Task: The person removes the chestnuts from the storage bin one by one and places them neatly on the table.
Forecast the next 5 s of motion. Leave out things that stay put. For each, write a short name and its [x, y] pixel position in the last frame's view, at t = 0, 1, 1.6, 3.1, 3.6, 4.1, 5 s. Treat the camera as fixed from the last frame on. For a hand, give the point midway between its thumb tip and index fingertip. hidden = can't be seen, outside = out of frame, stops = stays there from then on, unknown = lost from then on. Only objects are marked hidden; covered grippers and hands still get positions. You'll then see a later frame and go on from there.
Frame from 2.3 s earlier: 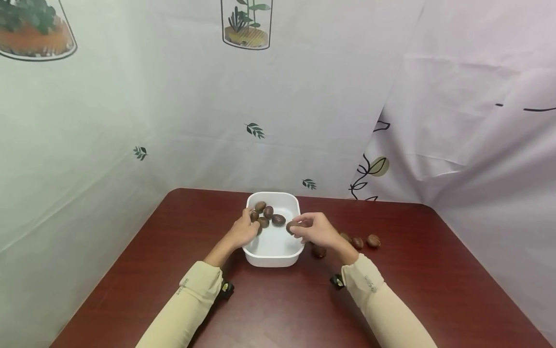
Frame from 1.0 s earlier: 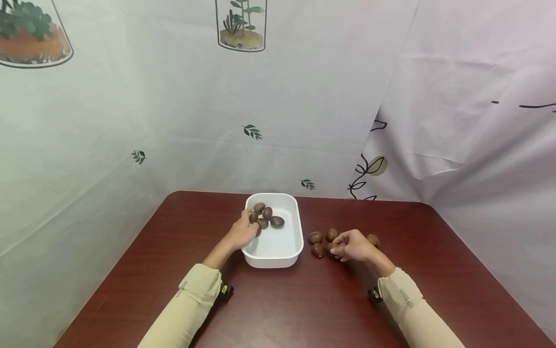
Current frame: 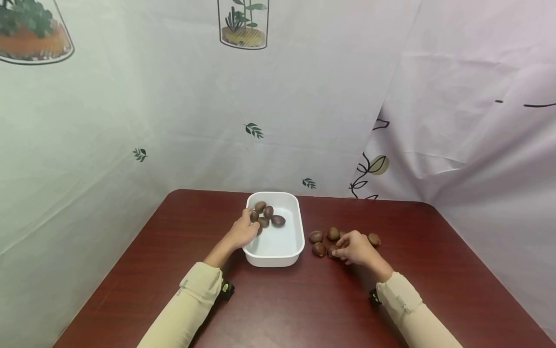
brown chestnut: [278, 220] [278, 220] [278, 220] [268, 231] [288, 231] [321, 239] [350, 250]
right hand: [332, 254] [283, 218] [274, 217] [261, 233] [283, 232] [316, 238] [346, 253]

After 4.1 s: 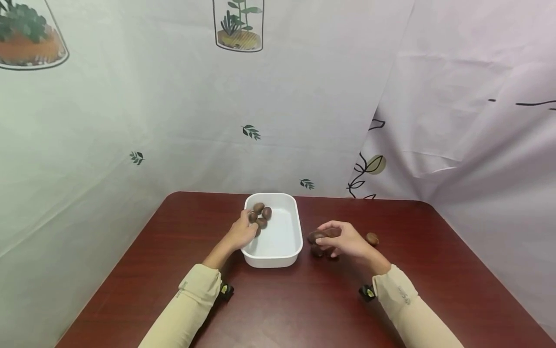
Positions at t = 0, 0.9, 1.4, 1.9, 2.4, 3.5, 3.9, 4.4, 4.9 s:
brown chestnut: [319, 239] [348, 249] [346, 250] [345, 251] [345, 252] [348, 257] stops
right hand: [314, 238] [344, 252] [344, 255] [346, 254] [347, 250] [256, 233] [248, 232] [242, 238] [247, 240]

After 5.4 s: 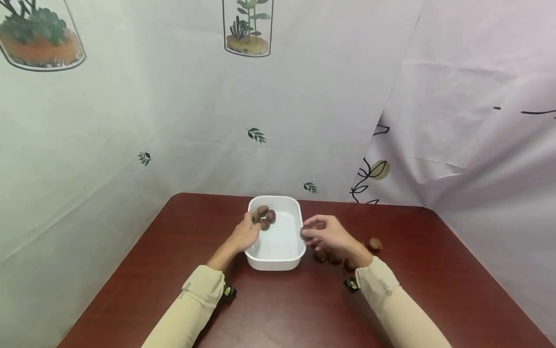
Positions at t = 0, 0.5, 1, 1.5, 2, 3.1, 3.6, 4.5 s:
brown chestnut: [307, 234] [335, 244] [338, 245] [354, 249] [365, 255] [363, 259] stops
right hand: [300, 232] [330, 242] [335, 243] [350, 246] [364, 252] [364, 254] [309, 226] [264, 224]

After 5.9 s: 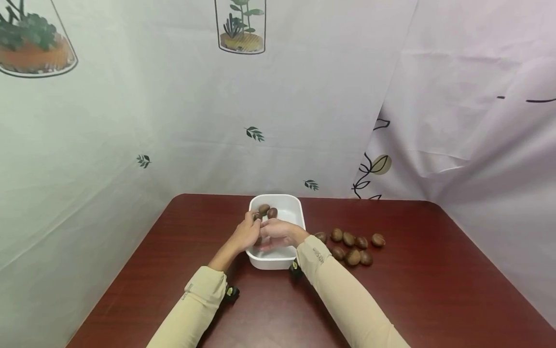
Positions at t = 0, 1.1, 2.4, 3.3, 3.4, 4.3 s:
brown chestnut: hidden [326, 228] [323, 265] stops
right hand: [248, 238] [322, 230] [320, 267] [303, 235] [293, 231] [267, 216]

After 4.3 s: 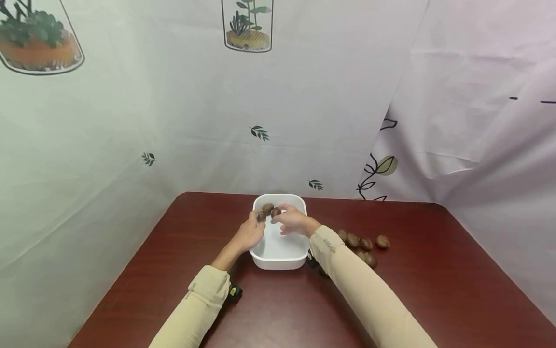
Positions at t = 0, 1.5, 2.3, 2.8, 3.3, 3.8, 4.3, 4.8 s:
brown chestnut: [275, 213] [268, 241] [303, 240] [312, 276] [312, 276] [311, 277] [309, 285] [334, 281]
right hand: [271, 216] [257, 245] [300, 242] [318, 255] [317, 260] [305, 271] [302, 292] [327, 284]

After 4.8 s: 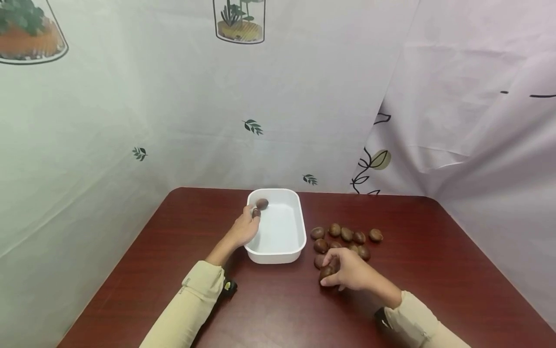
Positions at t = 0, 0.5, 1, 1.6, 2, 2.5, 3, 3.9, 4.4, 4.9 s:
brown chestnut: [328, 276] [341, 266] stops
brown chestnut: [256, 213] [256, 213] [256, 213] [256, 213] [256, 213] [256, 213] [256, 213] [261, 219] [273, 223] [288, 226]
right hand: [320, 279] [337, 268] [340, 270] [339, 265] [355, 231] [287, 218] [258, 217] [248, 231] [250, 227] [281, 230]

